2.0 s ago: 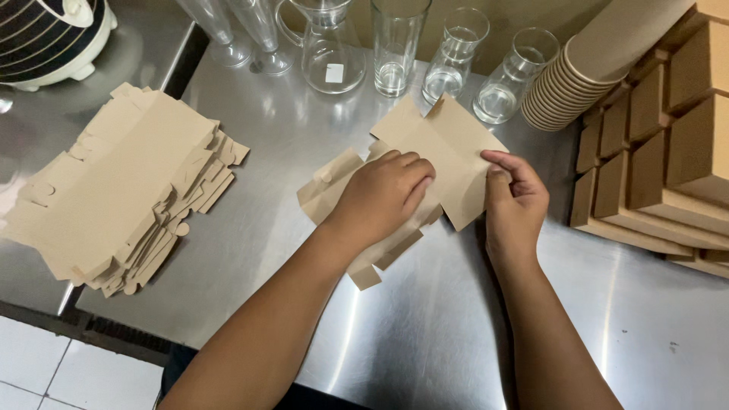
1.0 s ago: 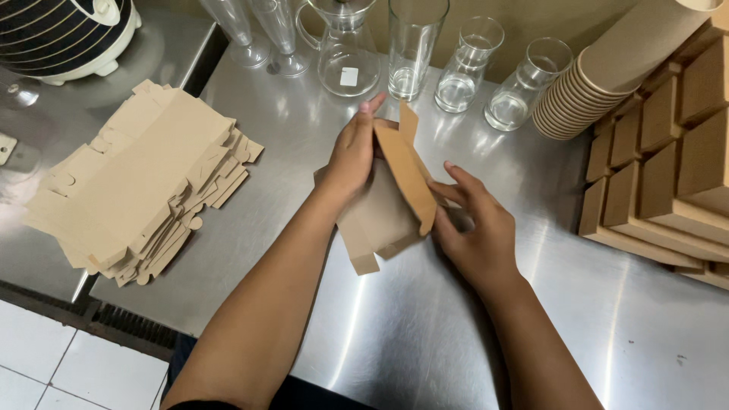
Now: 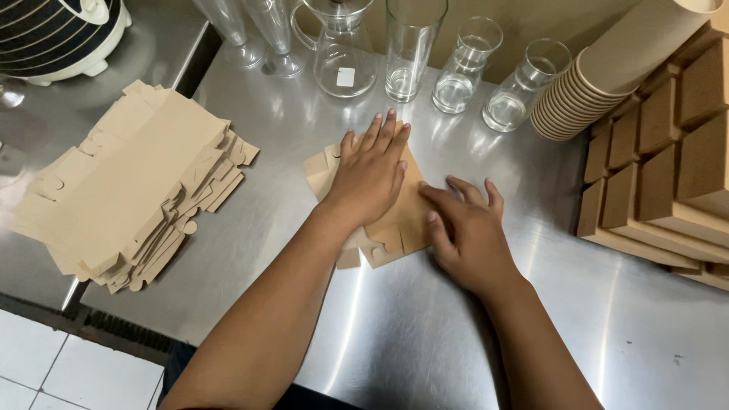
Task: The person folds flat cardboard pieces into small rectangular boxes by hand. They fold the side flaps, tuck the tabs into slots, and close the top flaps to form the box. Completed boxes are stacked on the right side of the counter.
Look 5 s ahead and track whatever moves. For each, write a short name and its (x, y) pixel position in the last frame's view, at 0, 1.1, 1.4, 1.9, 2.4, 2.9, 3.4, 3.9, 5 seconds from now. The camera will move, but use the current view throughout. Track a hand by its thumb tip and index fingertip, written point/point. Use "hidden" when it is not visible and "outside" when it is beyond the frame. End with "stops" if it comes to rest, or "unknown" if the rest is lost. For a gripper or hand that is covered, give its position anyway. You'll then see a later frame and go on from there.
brown cardboard box blank: (385, 203) (374, 212) (386, 256) (378, 293) (403, 298) (429, 289) (397, 259) (388, 273) (401, 253)
left hand: (402, 162)/(407, 129) (404, 174)/(405, 134) (404, 207)/(406, 165) (299, 317)/(294, 281) (294, 310)/(294, 296) (321, 302)/(303, 282) (448, 353)/(456, 270) (453, 299)/(438, 305) (471, 284)/(470, 295)
right hand: (432, 215)/(420, 195) (410, 226)/(424, 190) (415, 305)/(437, 256) (432, 360)/(446, 319) (477, 346)/(473, 332) (488, 339)/(490, 321) (455, 272)/(446, 282) (514, 269)/(450, 303) (480, 311)/(477, 326)

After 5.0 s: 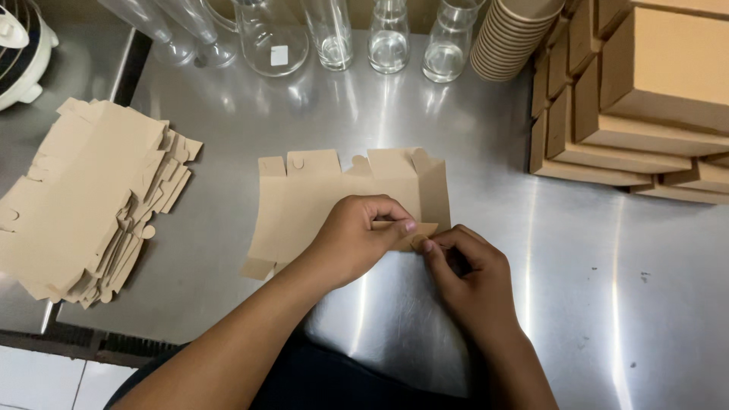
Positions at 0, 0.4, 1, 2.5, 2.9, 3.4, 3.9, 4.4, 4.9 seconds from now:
brown cardboard box blank: (345, 205) (348, 206) (353, 214) (345, 204) (350, 237) (366, 257) (356, 223) (366, 181) (366, 176)
left hand: (414, 222)/(415, 233) (412, 229)/(422, 234) (424, 231)/(430, 226) (428, 253)/(408, 260) (415, 299)/(406, 307) (469, 305)/(435, 278) (419, 233)/(422, 230) (418, 235)/(416, 231) (410, 235)/(404, 228)
right hand: (425, 245)/(425, 259) (420, 242)/(423, 256) (453, 243)/(448, 239) (431, 259)/(423, 250) (448, 234)/(461, 240) (463, 235)/(478, 210) (438, 258)/(447, 261) (433, 255)/(451, 236) (452, 255)/(427, 230)

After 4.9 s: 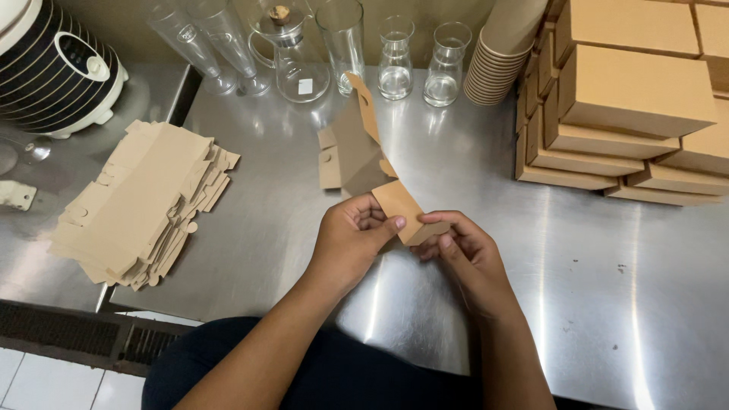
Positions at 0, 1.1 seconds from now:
brown cardboard box blank: (374, 171) (396, 166)
left hand: (409, 218)/(404, 213) (408, 228)/(409, 231)
right hand: (443, 233)/(424, 217) (423, 227)/(425, 236)

